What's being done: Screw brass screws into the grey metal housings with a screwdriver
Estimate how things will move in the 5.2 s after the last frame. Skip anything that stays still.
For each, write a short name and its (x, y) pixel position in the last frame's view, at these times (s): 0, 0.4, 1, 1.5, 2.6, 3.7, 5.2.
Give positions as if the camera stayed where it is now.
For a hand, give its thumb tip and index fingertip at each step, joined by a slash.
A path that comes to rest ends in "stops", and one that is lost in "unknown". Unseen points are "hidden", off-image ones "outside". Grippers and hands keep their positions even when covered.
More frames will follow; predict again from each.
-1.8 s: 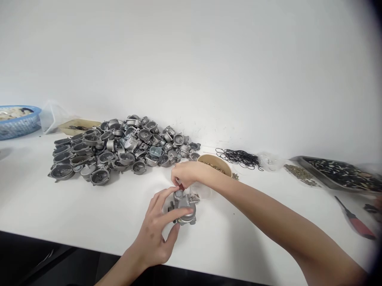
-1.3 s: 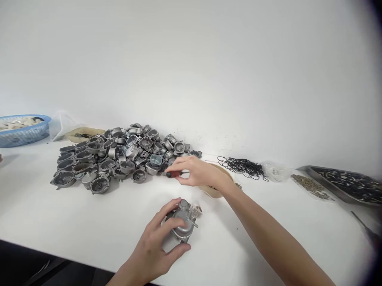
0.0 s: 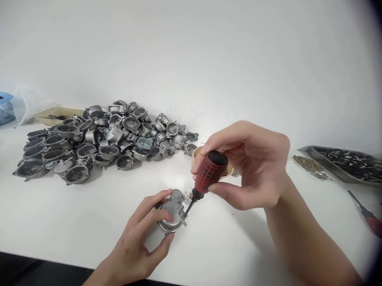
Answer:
grey metal housing with domed cover: (171, 213) (172, 213) (172, 213) (171, 213) (171, 213) (171, 213) (163, 216)
red and black screwdriver: (202, 182) (198, 184) (192, 189) (188, 191) (192, 193) (196, 194) (175, 207)
left hand: (164, 229)/(171, 222) (164, 230)/(171, 224) (167, 228)/(172, 219) (167, 229)/(171, 220) (166, 228)/(171, 219) (167, 228)/(170, 220) (171, 229)/(168, 206)
right hand: (207, 186)/(207, 158) (204, 189)/(198, 157) (197, 207)/(182, 178) (196, 192)/(176, 168) (200, 197)/(174, 179) (195, 207)/(185, 189) (180, 224)/(166, 186)

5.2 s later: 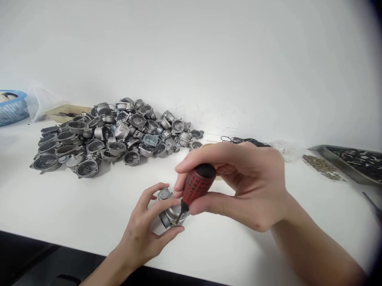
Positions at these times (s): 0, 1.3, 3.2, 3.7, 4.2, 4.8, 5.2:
red and black screwdriver: (192, 193) (186, 212) hidden (185, 219) (207, 190) (217, 176) (207, 184)
right hand: (193, 211)/(182, 175) (181, 207)/(154, 197) (190, 225)/(141, 228) (182, 226)/(156, 204) unknown

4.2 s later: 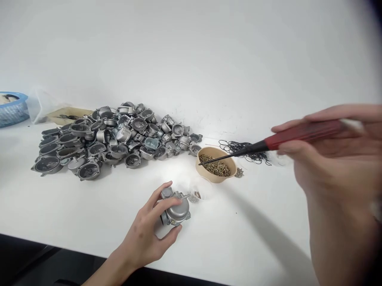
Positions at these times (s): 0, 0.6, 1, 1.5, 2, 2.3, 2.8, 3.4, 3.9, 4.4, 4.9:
grey metal housing with domed cover: (175, 208) (174, 207) (174, 208) (187, 225) (190, 229) (213, 233) (305, 163) (290, 167) (290, 167) (282, 165) (282, 165)
red and black screwdriver: (207, 192) (216, 179) (206, 186) (206, 192) stops
left hand: (173, 222)/(179, 203) (177, 223)/(168, 186) (177, 222)/(168, 186) (182, 239)/(181, 197) (185, 239)/(189, 202) (178, 225)/(172, 177) (197, 203)/(199, 178) (190, 201)/(198, 188) (188, 201)/(190, 183) (186, 206)/(192, 180) (184, 208)/(193, 180)

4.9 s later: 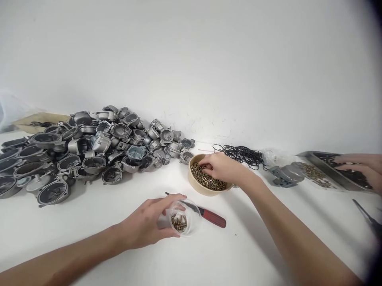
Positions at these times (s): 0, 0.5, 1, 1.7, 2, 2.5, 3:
right hand: (206, 168)/(199, 168) (204, 170)/(201, 172) (199, 192)/(199, 192) (202, 171)/(200, 174) (202, 172)/(200, 173) (204, 174)/(204, 177) (206, 161)/(202, 165)

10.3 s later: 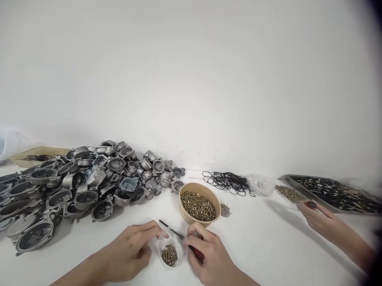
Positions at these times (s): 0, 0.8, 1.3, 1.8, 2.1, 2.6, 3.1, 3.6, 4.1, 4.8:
clear plastic cup with brass screws: (171, 251) (170, 251) (172, 250) outside outside (172, 270) (167, 261) (167, 263) (167, 264) (167, 268)
small brass screw: hidden hidden hidden hidden hidden (196, 194) (194, 199) (178, 244) (177, 239) hidden
left hand: (147, 248)/(167, 238) (150, 245)/(167, 244) (160, 279)/(169, 230) outside/(173, 267) outside/(169, 273) outside/(173, 248) (162, 283)/(172, 240) (164, 281)/(173, 244) (165, 284)/(174, 244) outside/(173, 244)
right hand: (190, 245)/(183, 249) (191, 248)/(183, 253) (195, 236)/(187, 234) (194, 200)/(191, 200) (196, 199)/(196, 203) (199, 195)/(199, 195) (195, 198)/(195, 200) (178, 238)/(179, 255) (180, 238)/(176, 238) (192, 196)/(188, 197)

